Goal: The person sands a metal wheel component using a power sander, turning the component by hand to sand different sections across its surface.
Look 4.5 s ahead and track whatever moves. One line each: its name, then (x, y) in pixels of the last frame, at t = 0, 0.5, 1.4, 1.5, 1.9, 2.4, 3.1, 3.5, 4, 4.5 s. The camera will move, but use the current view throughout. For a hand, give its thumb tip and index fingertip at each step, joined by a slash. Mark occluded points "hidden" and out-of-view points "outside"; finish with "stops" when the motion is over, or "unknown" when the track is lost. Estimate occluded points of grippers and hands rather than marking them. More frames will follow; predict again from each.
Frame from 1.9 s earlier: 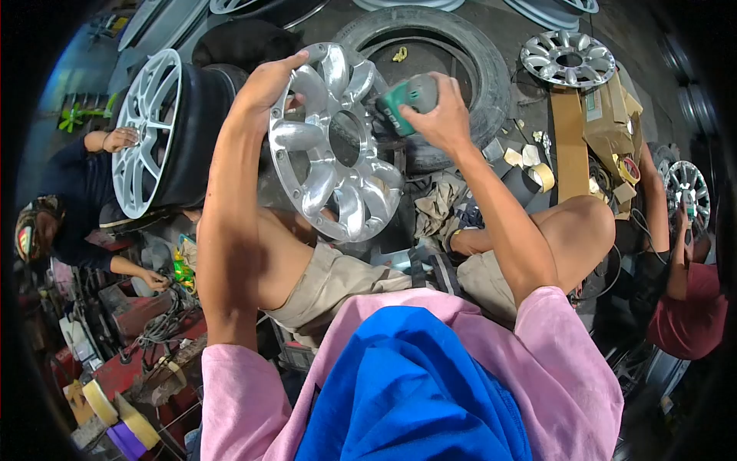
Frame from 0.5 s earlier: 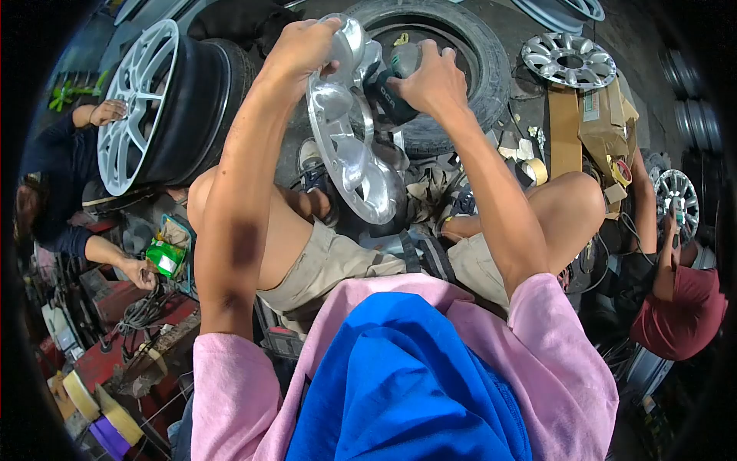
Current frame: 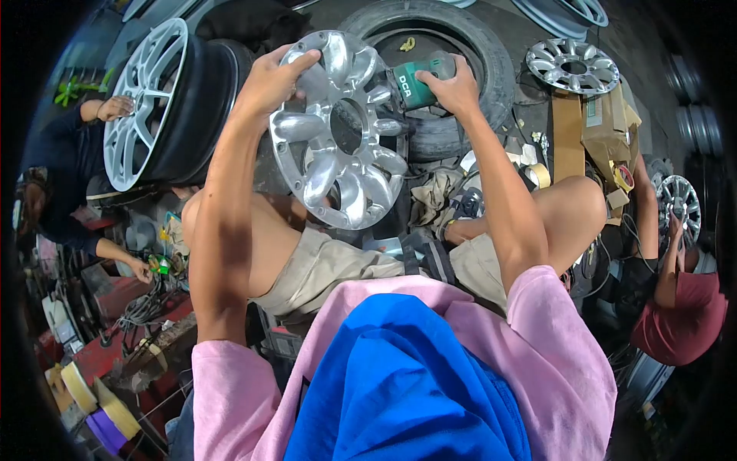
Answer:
green and gray power sander: (419, 83) (419, 81) (410, 85) (413, 81) (410, 80) (416, 77) (400, 90) (392, 87) (399, 89) (411, 80)
left hand: (319, 53)/(317, 55) (304, 74)/(304, 69) (311, 67)/(310, 64) (312, 67)/(311, 63) (305, 69)/(303, 67) (308, 71)/(305, 68) (306, 66)/(304, 65) (317, 56)/(317, 58) (319, 51)/(317, 54) (315, 58)/(315, 59)
right hand: (418, 76)/(451, 58) (418, 74)/(444, 54) (406, 80)/(430, 50) (409, 77)/(435, 49) (406, 75)/(432, 48) (409, 71)/(435, 45) (395, 92)/(414, 60) (389, 87)/(409, 55) (399, 84)/(426, 55) (408, 74)/(437, 48)

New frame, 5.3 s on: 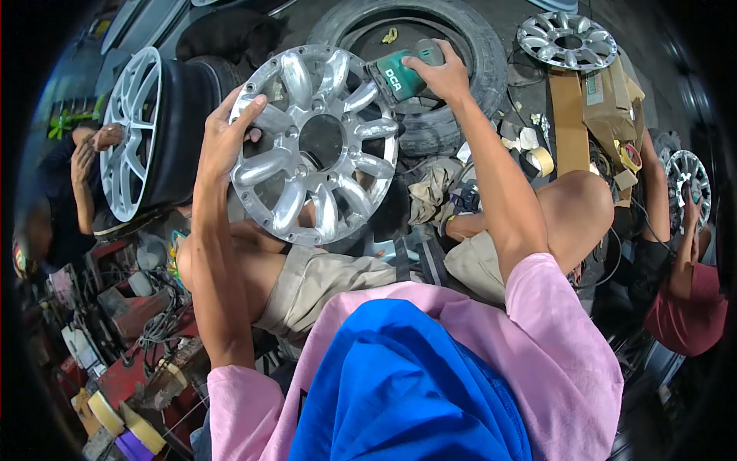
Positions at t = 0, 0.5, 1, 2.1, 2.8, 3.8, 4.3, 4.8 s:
silver spoked wheel center: (317, 143) (318, 144) (318, 140) (316, 137) (318, 136) (318, 136) (318, 126) (313, 127)
green and gray power sander: (403, 74) (415, 84) (402, 81) (406, 73) (401, 73) (387, 82) (379, 85) (380, 85)
left hand: (264, 100)/(264, 88) (264, 102)/(262, 89) (263, 90)/(262, 82) (272, 84)/(272, 74) (277, 84)/(277, 75) (275, 58)/(279, 65) (276, 50)/(281, 55) (275, 46)/(282, 57)
right hand: (405, 63)/(428, 44) (415, 76)/(441, 57) (405, 76)/(427, 57) (406, 65)/(430, 38) (395, 63)/(422, 32) (386, 80)/(407, 52) (383, 105)/(377, 69) (381, 93)/(395, 63)

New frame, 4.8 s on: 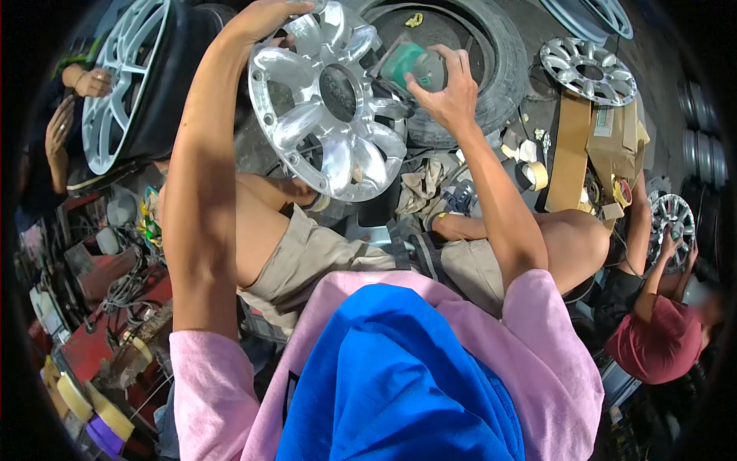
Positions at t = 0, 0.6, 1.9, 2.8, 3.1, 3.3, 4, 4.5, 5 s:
silver spoked wheel center: (330, 97) (325, 115) (325, 127) stops
green and gray power sander: (411, 69) (423, 77) (361, 48) (398, 63) (425, 75) (401, 53) (360, 47) (341, 50) (322, 79)
left hand: (314, 1)/(315, 15) (284, 56)/(269, 68) (274, 80)/(267, 105) (267, 89)/(263, 107) (267, 88)/(256, 104) (269, 88)/(256, 104) (269, 89)/(266, 103) (270, 91)/(267, 104) (267, 89)/(268, 112)
right hand: (410, 77)/(433, 51) (427, 65)/(453, 53) (357, 49)/(368, 14) (394, 63)/(410, 25) (421, 66)/(450, 44) (393, 45)/(423, 20) (340, 43)/(352, 4) (337, 57)/(331, 20) (333, 90)/(307, 59)

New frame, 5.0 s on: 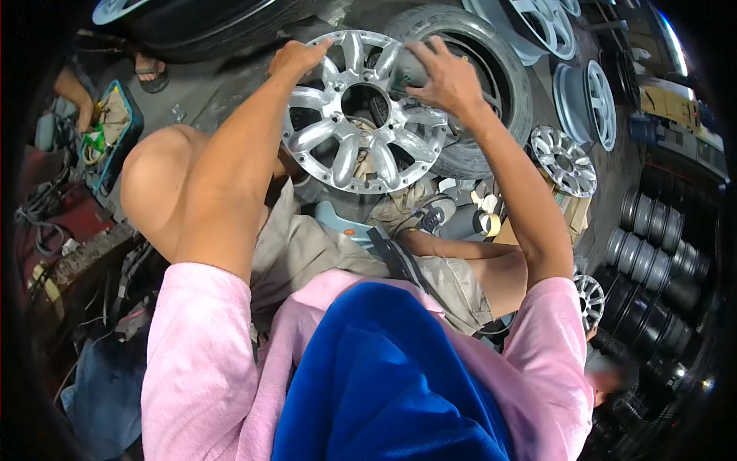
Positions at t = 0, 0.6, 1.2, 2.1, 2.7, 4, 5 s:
green and gray power sander: (409, 71) (427, 74) (433, 84) (452, 86) (448, 84) (451, 78) (398, 57)
left hand: (331, 42)/(309, 63) (340, 34)/(312, 42) (345, 33)/(311, 42) (347, 32)/(310, 39) (344, 28)/(316, 43) (349, 30)/(316, 38) (352, 22)/(332, 32)
right hand: (410, 86)/(411, 47) (437, 94)/(427, 56) (447, 110)/(433, 73) (459, 110)/(454, 75) (451, 100)/(454, 67) (446, 66)/(473, 48) (407, 62)/(403, 38)

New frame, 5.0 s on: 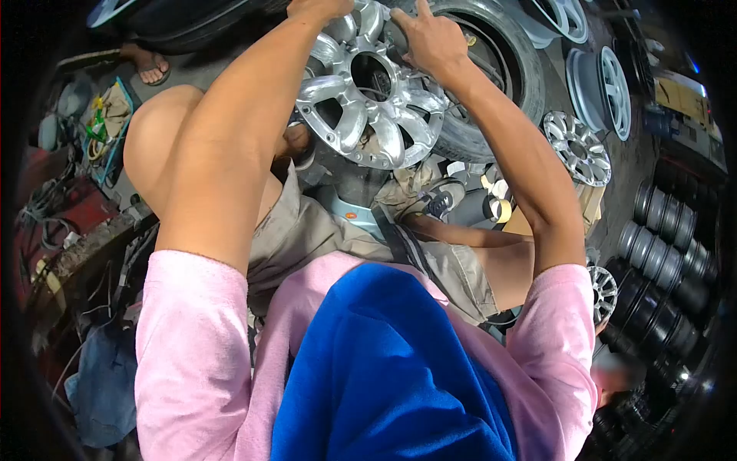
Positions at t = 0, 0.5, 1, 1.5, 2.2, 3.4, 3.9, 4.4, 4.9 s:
silver spoked wheel center: (370, 82) (369, 81) (369, 80) (369, 80) (368, 81) (387, 75) (399, 70) (380, 73) (433, 69)
green and gray power sander: (398, 35) (394, 38) (408, 39) (434, 59) (437, 63) (506, 156) (492, 151) (490, 144) (498, 159)
left hand: (349, 1)/(330, 13) (348, 3)/(330, 12) (351, 1)/(325, 14) (348, 3)/(324, 14) (347, 3)/(322, 12) (416, 4)/outside (430, 4)/outside (335, 23)/(303, 35) (430, 23)/(399, 5)
right hand: (408, 39)/(402, 15) (405, 36)/(395, 24) (410, 63)/(408, 23) (438, 79)/(426, 40) (435, 84)/(439, 45) (503, 161)/(535, 144) (489, 161)/(510, 139) (489, 159)/(513, 135) (498, 179)/(522, 148)

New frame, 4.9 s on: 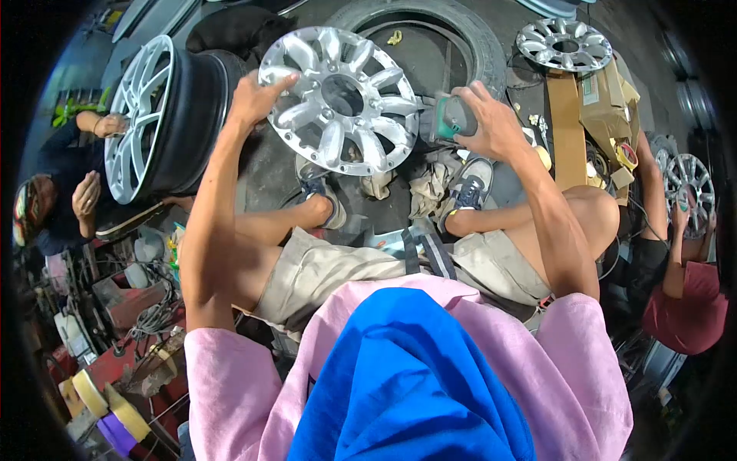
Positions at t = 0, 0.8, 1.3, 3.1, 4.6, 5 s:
silver spoked wheel center: (340, 99) (335, 84) (337, 83) (343, 81) (331, 77) (330, 78)
green and gray power sander: (447, 120) (399, 105) (391, 95) (379, 91) (389, 112) (401, 118)
left hand: (296, 79)/(280, 83) (333, 10)/(309, 22) (324, 3)/(296, 19) outside/(311, 13) (310, 30)/(293, 39) (308, 39)/(292, 45)
right hand: (463, 136)/(458, 92) (399, 120)/(418, 86) (392, 114)/(403, 73) (383, 109)/(398, 67) (389, 119)/(404, 80) (401, 116)/(414, 84)

